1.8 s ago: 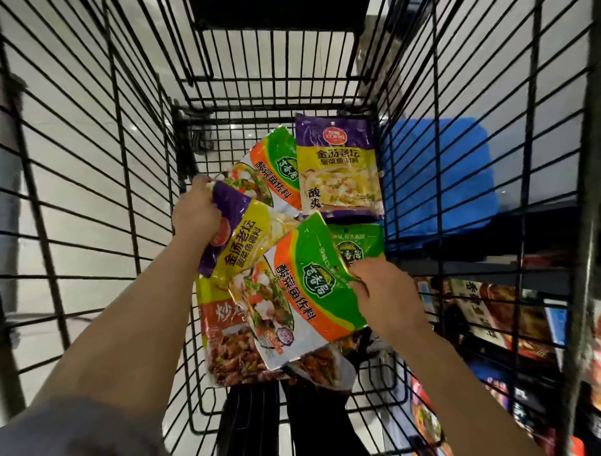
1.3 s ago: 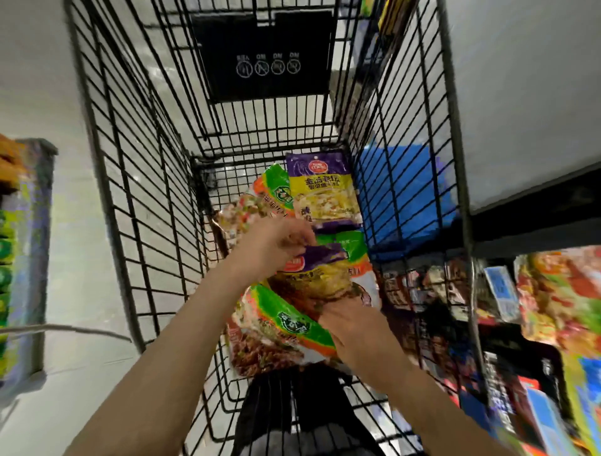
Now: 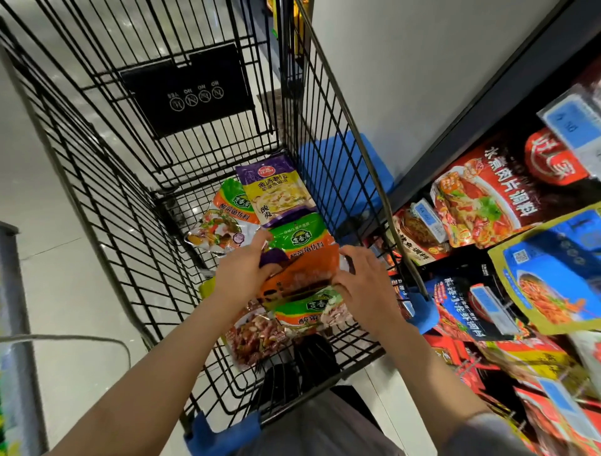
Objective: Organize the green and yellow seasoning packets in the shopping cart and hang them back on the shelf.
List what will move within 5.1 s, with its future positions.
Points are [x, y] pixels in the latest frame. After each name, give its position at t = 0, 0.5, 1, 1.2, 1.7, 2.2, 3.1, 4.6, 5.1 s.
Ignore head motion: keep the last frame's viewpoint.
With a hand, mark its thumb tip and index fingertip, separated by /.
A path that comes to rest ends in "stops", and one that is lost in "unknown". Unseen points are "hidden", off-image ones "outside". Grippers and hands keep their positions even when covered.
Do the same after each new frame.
green and white pickled fish seasoning packet: [305, 312] [314, 294] [292, 277] [284, 275] [301, 263] [545, 204] hidden hidden hidden
orange and black chicken sauce packet: [300, 271] [302, 267] [267, 246] [258, 244] hidden hidden hidden hidden hidden
purple and yellow fish seasoning packet: [274, 258] [268, 245] [262, 233] [273, 226] [335, 182] hidden hidden hidden hidden
left hand: [282, 262]/[270, 236] [281, 271]/[299, 249] [255, 248]/[243, 236] [243, 253]/[244, 241] [262, 228]/[268, 221] unknown
right hand: [338, 292]/[340, 288] [331, 267]/[329, 263] [299, 242]/[297, 245] [288, 238]/[285, 239] [320, 221]/[319, 217] unknown

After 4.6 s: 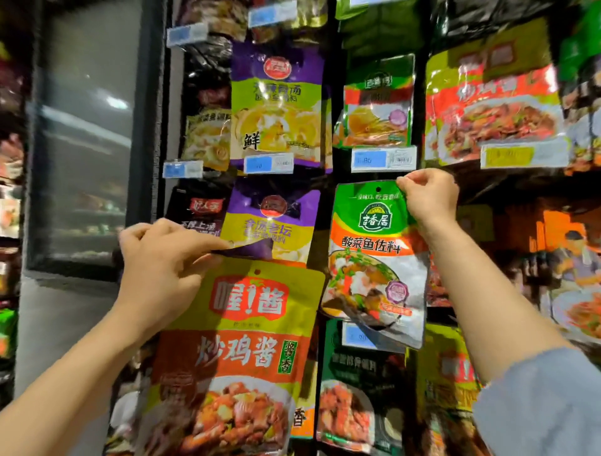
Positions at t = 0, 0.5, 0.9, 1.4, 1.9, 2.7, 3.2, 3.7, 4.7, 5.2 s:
green and white pickled fish seasoning packet: [377, 261] [375, 240] [376, 238] [369, 238] [380, 226] stops
yellow and red chicken sauce packet: [235, 362] [303, 346] [306, 348] [308, 347] [318, 362] [419, 450] outside [578, 342] [495, 256] [497, 257]
orange and black chicken sauce packet: hidden hidden hidden hidden hidden hidden outside [454, 409] [435, 350] [454, 345]
purple and yellow fish seasoning packet: [252, 250] [303, 250] [313, 255] [314, 253] [323, 260] [393, 301] outside [468, 282] [358, 363] [379, 355]
left hand: [215, 258]/[229, 244] [278, 259]/[288, 234] [292, 260]/[294, 227] [292, 259]/[300, 244] [295, 270]/[301, 250] [352, 319]/[370, 298] [421, 317]/[426, 296] [449, 281]/[450, 256] [419, 251]/[419, 229] [430, 248]/[434, 237]
right hand: [398, 174]/[401, 179] [395, 177]/[391, 170] [390, 173]/[388, 170] [391, 182]/[394, 185] [365, 272]/[371, 265] [462, 324]/[463, 327] [569, 299]/[570, 309] outside [529, 194]/[542, 191] [522, 183]/[526, 191]

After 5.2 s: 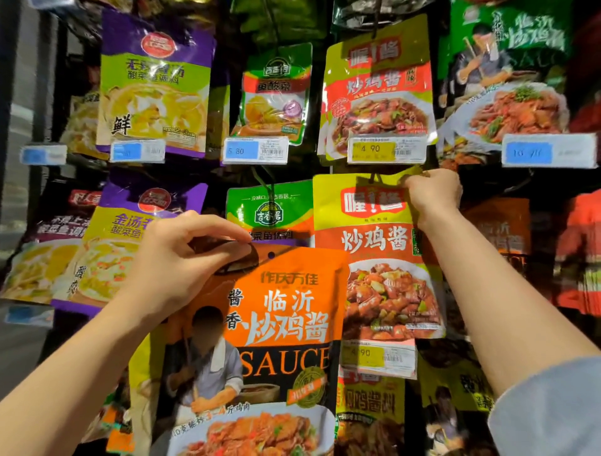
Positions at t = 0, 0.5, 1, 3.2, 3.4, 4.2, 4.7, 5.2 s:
yellow and red chicken sauce packet: [377, 256] [371, 259] [377, 225] stops
orange and black chicken sauce packet: [255, 357] [259, 359] [235, 388] [516, 276] [515, 284] [486, 256] [539, 250] [539, 250]
purple and yellow fish seasoning packet: [144, 376] [156, 378] [113, 411] [466, 378] [463, 371] [446, 375] [456, 386] outside
left hand: [248, 246]/[253, 234] [250, 253]/[254, 240] [235, 270]/[234, 256] [398, 221]/[418, 201] [404, 231]/[422, 208] [404, 257]/[418, 242] [411, 258]/[421, 245] [309, 340]/[295, 313]
right hand: [396, 180]/[400, 188] [396, 202]/[428, 172] [294, 293]/[314, 273] [549, 200]/[573, 189] [540, 201]/[553, 191] [461, 303]/[464, 250] [516, 292]/[502, 278] [393, 332]/[403, 325]

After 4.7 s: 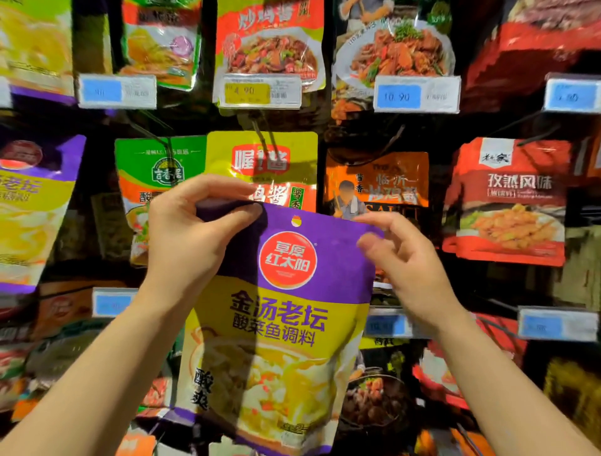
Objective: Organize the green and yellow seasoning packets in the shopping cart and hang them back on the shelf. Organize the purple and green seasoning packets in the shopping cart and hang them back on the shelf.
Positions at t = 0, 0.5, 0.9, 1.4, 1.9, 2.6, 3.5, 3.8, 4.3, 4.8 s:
purple and yellow fish seasoning packet: [277, 324] [193, 391] [23, 407] outside outside outside [27, 197] outside hidden hidden
left hand: [259, 205]/[257, 190] [135, 292]/[113, 265] outside outside outside outside [12, 237]/[22, 207] outside outside unknown
right hand: [352, 234]/[351, 223] [231, 279]/[235, 272] [102, 252]/[103, 247] outside/[5, 149] [25, 130]/[37, 119] outside [49, 240]/[56, 207] outside outside outside

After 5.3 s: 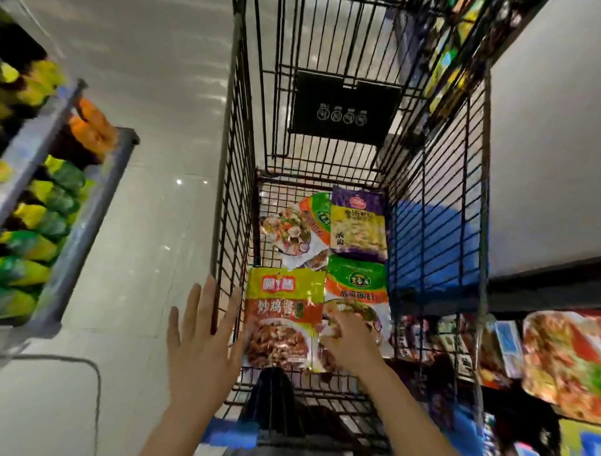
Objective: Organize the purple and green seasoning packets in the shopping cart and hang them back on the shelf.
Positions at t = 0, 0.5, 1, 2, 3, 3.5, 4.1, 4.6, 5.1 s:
purple and yellow fish seasoning packet: [358, 224] [358, 224] [358, 220] [342, 237] [316, 317] [331, 328] [330, 332] [322, 329] [319, 334]
green and white pickled fish seasoning packet: [359, 299] [359, 299] [359, 299] [359, 299] [359, 299] [359, 299] [359, 299] [359, 299] [368, 333]
left hand: [245, 325]/[232, 294] [256, 244]/[247, 205] [255, 247]/[245, 212] [265, 246]/[249, 211] [260, 252]/[249, 216] [304, 278]/[299, 257] [287, 281]/[282, 263] [291, 280]/[289, 268] [322, 282]/[323, 257]
right hand: [320, 332]/[326, 316] [337, 258]/[347, 242] [348, 240]/[344, 234] [351, 264]/[342, 252] [306, 279]/[310, 254] [373, 279]/[366, 274] [339, 285]/[361, 265] [344, 294]/[361, 271] [355, 276]/[356, 273]

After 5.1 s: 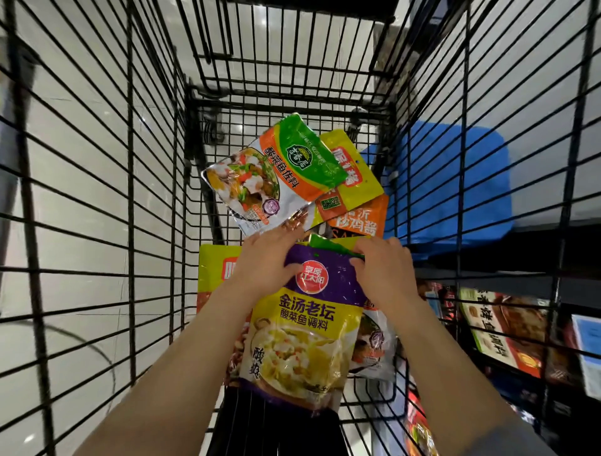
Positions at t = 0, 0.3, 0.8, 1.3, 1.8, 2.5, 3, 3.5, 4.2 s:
purple and yellow fish seasoning packet: [302, 329] [291, 330] [276, 318] [282, 343] [265, 427] [256, 307] [247, 322] [279, 347] [275, 320]
green and white pickled fish seasoning packet: [274, 176] [274, 176] [271, 179] [313, 152] [397, 394] [350, 312] [346, 332] [350, 402] [348, 361]
green and white pickled fish seasoning packet: [371, 324] [360, 301] [360, 301] [360, 301] [360, 301] [341, 286] [326, 274] hidden hidden
yellow and red chicken sauce packet: hidden hidden hidden hidden hidden hidden [336, 254] [336, 254] [354, 273]
left hand: [303, 262]/[302, 224] [258, 271]/[264, 261] [230, 275]/[236, 268] [245, 297]/[254, 282] [215, 419]/[234, 409] [274, 243]/[274, 217] [255, 249]/[256, 243] [282, 288]/[299, 289] [316, 260]/[321, 235]
right hand: [352, 252]/[352, 245] [349, 222]/[357, 213] [317, 153]/[325, 148] [345, 140]/[338, 140] [415, 332]/[411, 336] [355, 250]/[356, 243] [365, 277]/[350, 258] [411, 429]/[386, 410] [378, 369]/[392, 342]

